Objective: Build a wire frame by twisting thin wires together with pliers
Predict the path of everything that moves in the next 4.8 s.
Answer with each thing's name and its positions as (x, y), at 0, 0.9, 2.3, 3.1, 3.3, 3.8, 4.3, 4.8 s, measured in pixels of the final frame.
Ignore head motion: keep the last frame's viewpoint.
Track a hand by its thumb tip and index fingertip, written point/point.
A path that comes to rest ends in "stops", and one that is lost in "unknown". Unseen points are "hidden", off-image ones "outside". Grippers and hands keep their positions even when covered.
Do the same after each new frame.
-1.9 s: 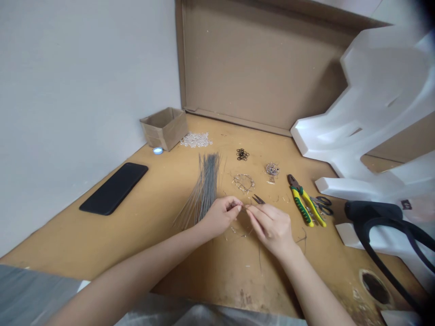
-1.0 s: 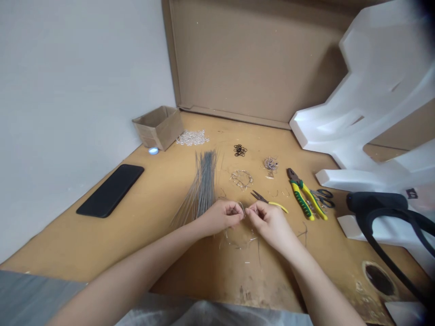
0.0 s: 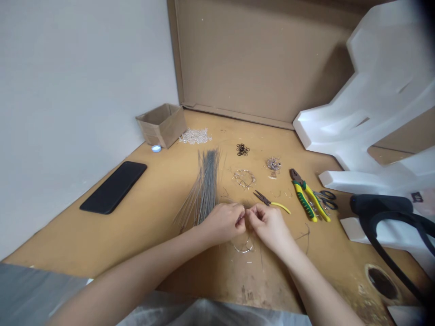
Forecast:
beaded wire loop frame: (243, 240) (239, 231) (239, 237) (241, 228) (244, 226) (245, 226) (237, 216) (241, 221)
left hand: (240, 218)/(239, 222) (244, 211)/(243, 218) (247, 219)/(243, 220) (239, 205)/(239, 205) (242, 215)/(238, 219) (240, 212)/(238, 217) (231, 197)/(232, 199) (240, 209)/(239, 211)
right hand: (249, 211)/(250, 222) (250, 210)/(248, 215) (251, 219)/(247, 221) (252, 207)/(253, 214) (250, 208)/(250, 216) (247, 211)/(244, 217) (250, 205)/(247, 210) (248, 208)/(244, 210)

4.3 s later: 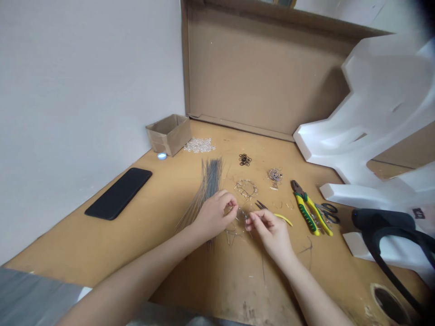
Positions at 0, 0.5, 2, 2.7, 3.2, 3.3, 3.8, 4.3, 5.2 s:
beaded wire loop frame: (239, 226) (244, 232) (237, 237) (235, 240) (239, 242) (241, 241) (245, 236) (243, 236) (238, 230)
left hand: (234, 207)/(235, 209) (242, 219)/(241, 222) (244, 225)/(244, 216) (242, 225)/(242, 222) (244, 223)/(244, 224) (245, 224)/(245, 225) (241, 220)/(238, 225) (239, 221)/(237, 224) (240, 208)/(236, 210)
right hand: (253, 215)/(250, 221) (250, 219)/(247, 221) (249, 222)/(243, 223) (249, 224)/(243, 225) (251, 219)/(248, 224) (252, 219)/(249, 223) (250, 217)/(247, 220) (246, 221)/(242, 221) (252, 216)/(248, 217)

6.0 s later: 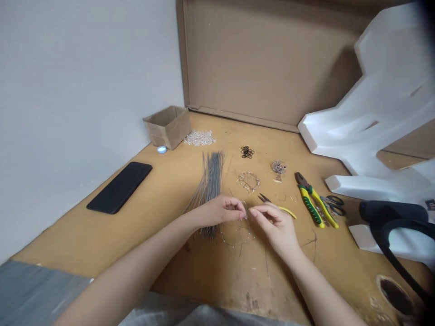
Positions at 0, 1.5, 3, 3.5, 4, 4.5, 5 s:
left hand: (247, 215)/(247, 219) (249, 214)/(250, 220) (249, 216)/(252, 223) (249, 217)/(250, 225) (250, 218)/(251, 218) (250, 218)/(248, 222) (245, 202)/(243, 209)
right hand: (253, 212)/(251, 216) (256, 211)/(253, 215) (258, 211)/(254, 217) (256, 212)/(252, 218) (257, 210)/(255, 214) (253, 211)/(252, 214) (261, 205)/(260, 205)

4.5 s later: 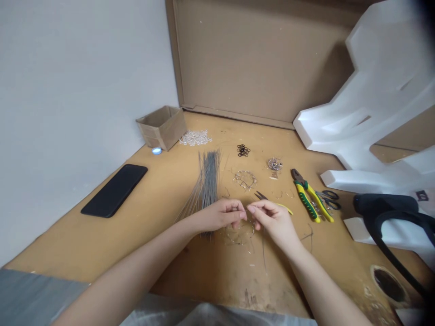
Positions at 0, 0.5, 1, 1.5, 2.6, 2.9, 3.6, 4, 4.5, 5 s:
beaded wire loop frame: (241, 231) (239, 223) (239, 222) (238, 226) (237, 227) (237, 227) (239, 229) (237, 224) stops
left hand: (246, 216)/(244, 220) (241, 200)/(239, 207) (242, 201)/(240, 207) (244, 206)/(241, 211) (243, 205)/(239, 211) (243, 206)/(238, 212) (243, 208)/(240, 214) (241, 204)/(237, 210) stops
right hand: (249, 208)/(248, 211) (257, 202)/(256, 203) (252, 211)/(250, 213) (255, 208)/(251, 207) (253, 211)/(256, 211) (249, 215)/(255, 211) (252, 217)/(253, 213) (250, 212)/(250, 204) (251, 211)/(250, 213) (248, 212)/(250, 213)

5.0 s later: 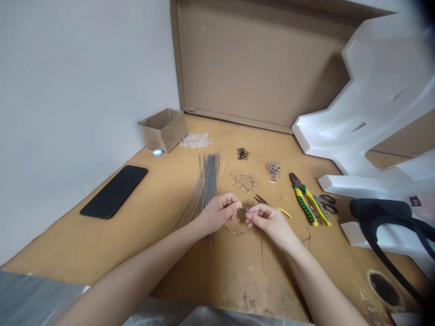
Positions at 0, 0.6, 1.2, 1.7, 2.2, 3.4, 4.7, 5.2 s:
beaded wire loop frame: (238, 224) (240, 229) (243, 233) (243, 234) (245, 235) (248, 237) stops
left hand: (242, 204)/(237, 210) (241, 210)/(238, 195) (244, 216)/(247, 211) (241, 216)/(243, 217) (241, 216)/(242, 217) (243, 215)/(246, 217) stops

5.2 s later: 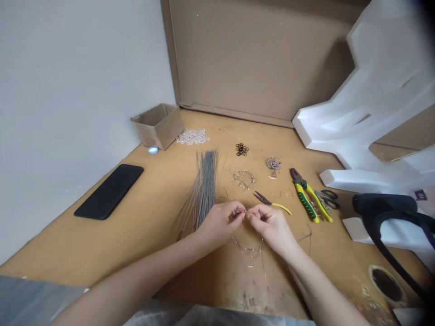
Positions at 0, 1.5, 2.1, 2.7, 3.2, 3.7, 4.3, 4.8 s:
beaded wire loop frame: (247, 236) (247, 236) (245, 236) (243, 236) (241, 233) (238, 236) (233, 238) (232, 236)
small yellow-handled needle-nose pliers: (271, 203) (271, 203) (271, 203) (271, 203) (271, 203) (271, 208) (270, 230) (278, 231)
left hand: (243, 215)/(245, 217) (246, 212)/(244, 217) (242, 216)/(244, 218) (243, 212)/(243, 220) (243, 209)/(243, 217) (242, 205)/(241, 211) (240, 205)/(238, 212) (240, 206)/(237, 213)
right hand: (248, 214)/(249, 222) (247, 218)/(248, 221) (249, 218)/(248, 222) (251, 218)/(247, 222) (264, 208)/(260, 207) (279, 218)/(274, 204) (276, 231)/(277, 233) (294, 232)/(292, 236)

